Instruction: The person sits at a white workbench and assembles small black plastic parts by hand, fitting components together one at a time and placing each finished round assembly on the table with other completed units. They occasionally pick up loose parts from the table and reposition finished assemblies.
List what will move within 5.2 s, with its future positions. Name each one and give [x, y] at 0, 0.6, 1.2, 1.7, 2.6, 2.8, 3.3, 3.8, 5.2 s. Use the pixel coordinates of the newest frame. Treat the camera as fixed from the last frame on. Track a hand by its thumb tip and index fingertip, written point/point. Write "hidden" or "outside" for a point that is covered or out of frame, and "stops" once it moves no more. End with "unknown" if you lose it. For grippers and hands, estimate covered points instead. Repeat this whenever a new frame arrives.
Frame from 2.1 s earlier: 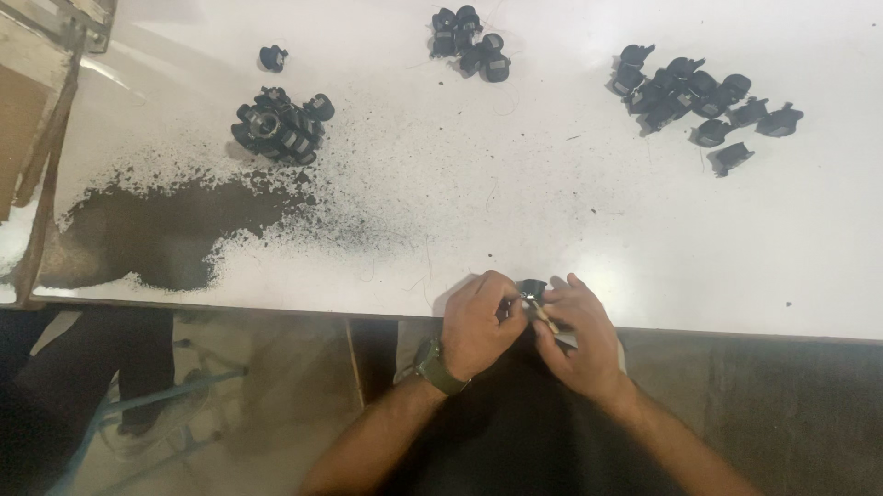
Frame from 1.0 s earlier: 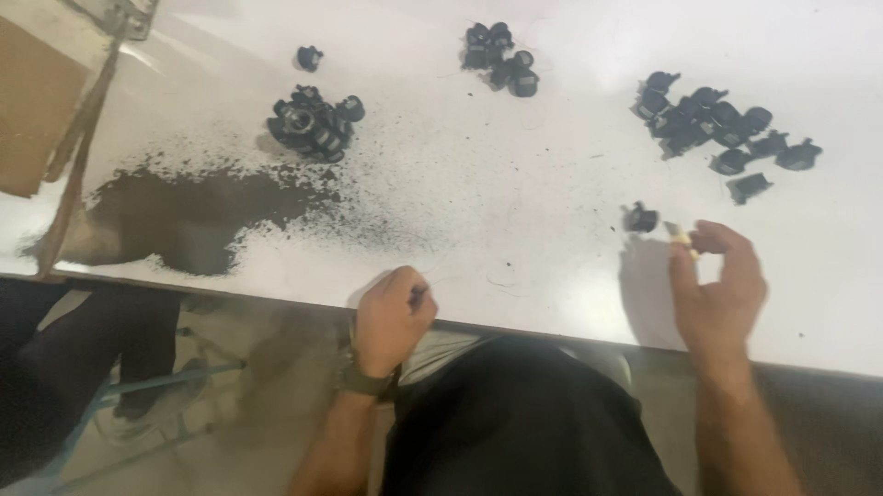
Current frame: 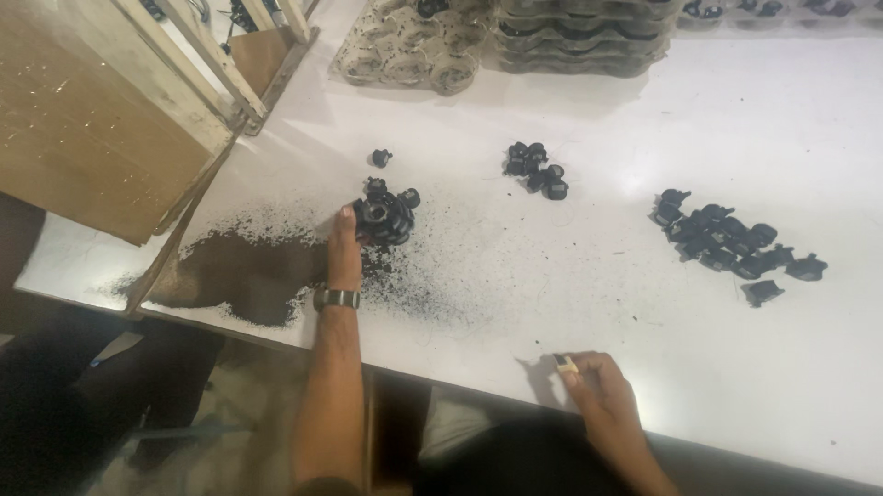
small blade with yellowish taped handle: [566, 364] [593, 358] [641, 377] [602, 385] [587, 381] [588, 379] stops
round black stator with metal hub: [377, 216] [456, 269] [552, 372] [563, 373] [558, 369] [559, 369] [561, 370] [557, 373] [562, 377]
round black stator with metal hub: [385, 223] [460, 279] [454, 283] stops
round black stator with metal hub: [392, 230] [461, 290] [455, 294] stops
left hand: [347, 183]/[362, 178] [481, 316]/[442, 235] [587, 401]/[555, 327] [569, 371]/[566, 356] [564, 374]/[561, 364] [564, 365]/[559, 361] [560, 367]/[555, 358] [545, 355]/[540, 351] [561, 362]/[564, 351]
right hand: [567, 371]/[566, 373] [593, 367]/[591, 367] [641, 388]/[656, 381] [596, 391]/[612, 376] [579, 378]/[585, 365] [580, 378]/[586, 364] [580, 382]/[586, 367] [585, 382]/[591, 368] [584, 376]/[593, 363]

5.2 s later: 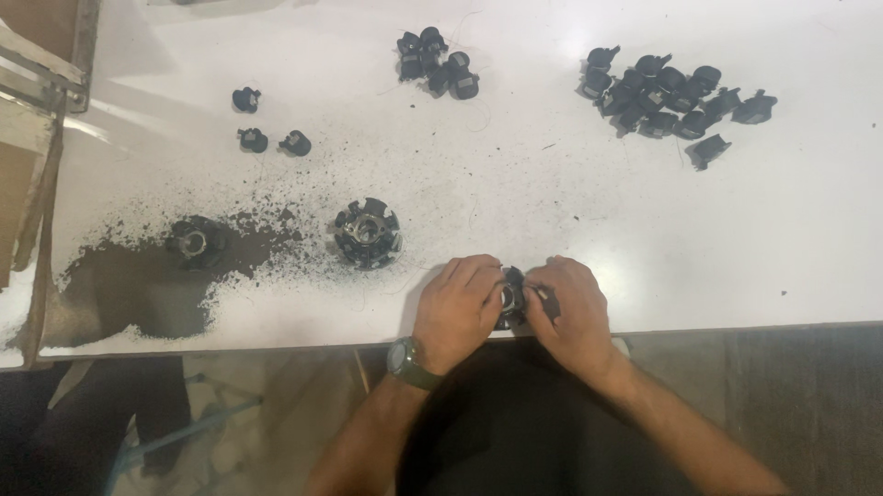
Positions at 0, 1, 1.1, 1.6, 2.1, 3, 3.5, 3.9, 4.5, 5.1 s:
small blade with yellowish taped handle: [538, 293] [524, 306] [524, 307] [564, 288] [600, 264] [539, 293] [542, 300] [540, 321] stops
round black stator with metal hub: [508, 298] [503, 297] [503, 299] [534, 288] [622, 238] stops
round black stator with metal hub: [364, 230] [364, 230] [364, 230] [364, 230] [466, 265] [508, 305] stops
left hand: [499, 288]/[499, 275] [491, 296]/[490, 289] [492, 299]/[491, 293] [452, 279]/[422, 252] [487, 306]/[452, 221] [495, 294]/[481, 293] [507, 310]/[503, 296] [502, 311]/[500, 298] [512, 310]/[508, 300] [505, 304]/[499, 297]
right hand: [529, 293]/[533, 279] [519, 308]/[519, 296] [516, 307]/[519, 294] [556, 286]/[558, 273] [603, 275]/[612, 267] [537, 299]/[545, 285] [539, 307]/[546, 289] [531, 321]/[535, 306] stops

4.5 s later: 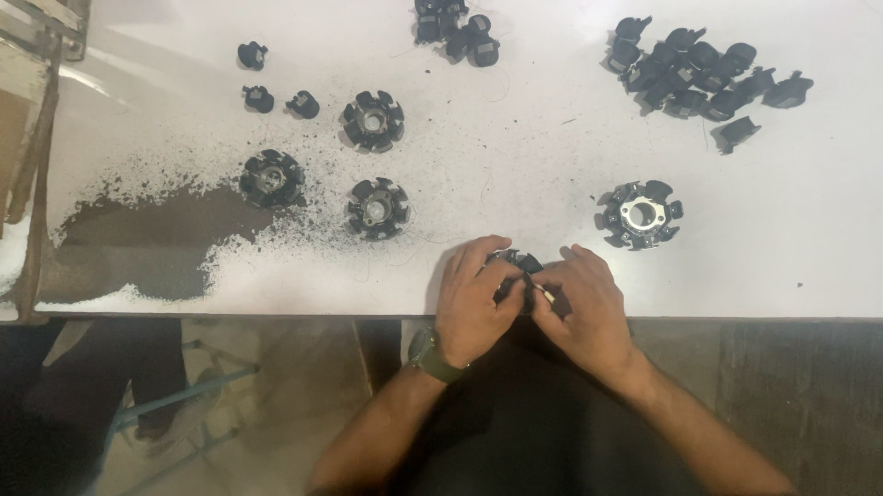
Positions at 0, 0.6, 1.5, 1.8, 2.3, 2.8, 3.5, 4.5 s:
small blade with yellowish taped handle: [545, 292] [546, 291] [554, 274] [557, 278] [552, 287] [542, 298] [544, 302] [636, 244]
round black stator with metal hub: [515, 280] [518, 276] [515, 282] [514, 284] [515, 288] [515, 290] [516, 290] [610, 244]
left hand: [520, 284]/[516, 273] [512, 278]/[507, 270] [508, 275]/[509, 255] [502, 269]/[501, 259] [506, 269]/[506, 258] [504, 278]/[505, 266] [497, 294]/[500, 279] [428, 214]/[343, 155]
right hand: [534, 291]/[539, 278] [535, 292]/[539, 276] [544, 273]/[549, 260] [545, 272]/[550, 263] [542, 286]/[545, 272] [532, 295]/[533, 282] [534, 301]/[535, 288] [626, 246]/[638, 233]

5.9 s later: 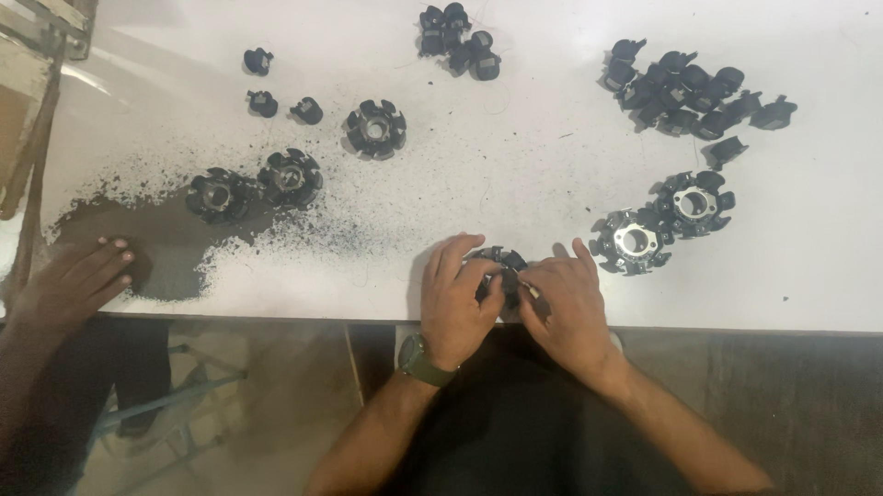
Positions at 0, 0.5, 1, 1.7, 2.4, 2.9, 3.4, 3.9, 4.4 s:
small blade with yellowish taped handle: [531, 289] [529, 286] [524, 287] [545, 270] [531, 275] [525, 291] [521, 299] [516, 295] [577, 267]
round black stator with metal hub: [497, 278] [501, 277] [499, 276] [491, 282] [502, 283] [503, 286] [500, 288] [504, 289] [561, 271]
left hand: [496, 281]/[495, 269] [503, 274]/[497, 272] [497, 277]/[490, 275] [471, 275]/[462, 247] [491, 287]/[495, 272] [487, 278]/[485, 270] [483, 292]/[482, 284] [486, 290]/[488, 278] [464, 241]/[455, 228]
right hand: [523, 293]/[525, 273] [523, 288]/[524, 272] [520, 293]/[521, 274] [540, 274]/[547, 262] [521, 276]/[523, 260] [516, 296]/[516, 279] [510, 297]/[509, 285] [511, 296]/[510, 280] [568, 272]/[568, 260]

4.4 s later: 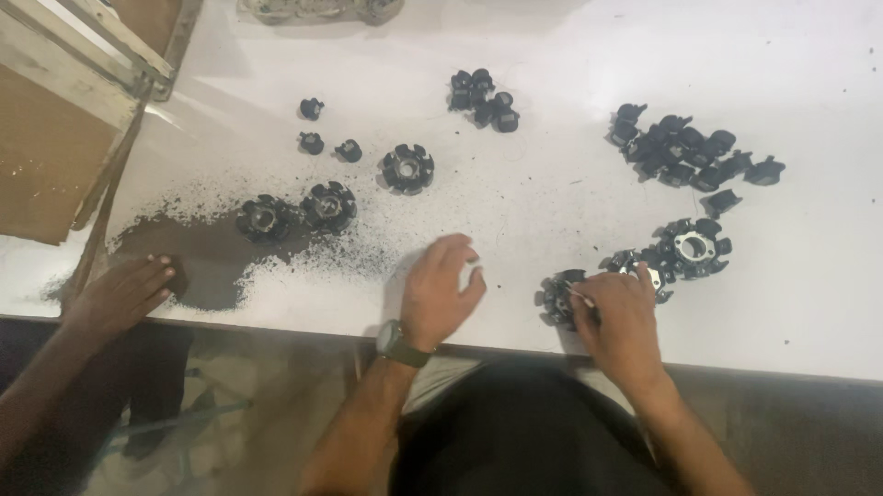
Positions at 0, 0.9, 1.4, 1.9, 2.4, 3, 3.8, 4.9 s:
small blade with yellowish taped handle: [582, 296] [841, 303] outside outside [716, 266] [654, 266] [590, 289] [560, 286]
round black stator with metal hub: [693, 248] [693, 248] [765, 270] outside hidden hidden hidden hidden
round black stator with metal hub: [637, 276] [679, 285] [789, 257] outside hidden hidden hidden hidden
round black stator with metal hub: [567, 299] [681, 272] [793, 246] outside hidden hidden hidden hidden
round black stator with metal hub: [407, 168] [407, 168] [407, 168] [407, 168] [407, 168] [455, 218] [521, 307] [515, 307]
left hand: [480, 267]/[472, 255] [690, 312]/[701, 242] [778, 291]/[828, 232] [787, 314]/[803, 261] [445, 266]/[412, 225] [463, 250]/[440, 162] [546, 323]/[522, 275] [510, 309]/[505, 303]
right hand: [575, 302]/[574, 289] [838, 308]/[868, 303] outside outside [720, 262]/[738, 256] [650, 272]/[663, 261] [587, 294]/[597, 281] [555, 293]/[561, 275]

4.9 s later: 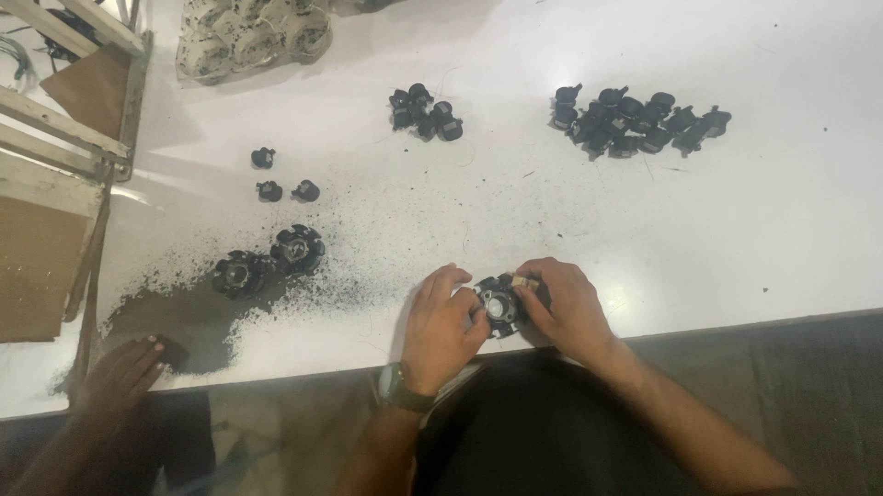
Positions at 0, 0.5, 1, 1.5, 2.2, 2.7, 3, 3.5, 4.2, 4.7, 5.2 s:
small blade with yellowish taped handle: [523, 282] [532, 283] [530, 307] [526, 308] [529, 306] [522, 308] [539, 302] [535, 297] [536, 304] [530, 315] [521, 315]
round black stator with metal hub: [498, 306] [506, 301] [510, 305] [505, 306] [510, 302] [512, 305] [504, 308] [509, 311] [512, 318] stops
left hand: [479, 315]/[472, 310] [507, 303]/[502, 283] [504, 305]/[499, 295] [503, 308]/[499, 299] [503, 301]/[497, 301] [502, 306]/[494, 305] [476, 293]/[465, 281] [496, 297]/[494, 288] [498, 299]/[495, 289] [492, 307]/[488, 302] [492, 317]/[488, 310]
right hand: [520, 291]/[522, 271] [525, 286]/[532, 269] [526, 312]/[528, 292] [520, 310]/[517, 294] [524, 310]/[523, 293] [521, 311]/[516, 300] [531, 305]/[533, 293] [527, 299]/[528, 285] [528, 307]/[529, 294] [522, 320]/[519, 303] [520, 318]/[514, 304]

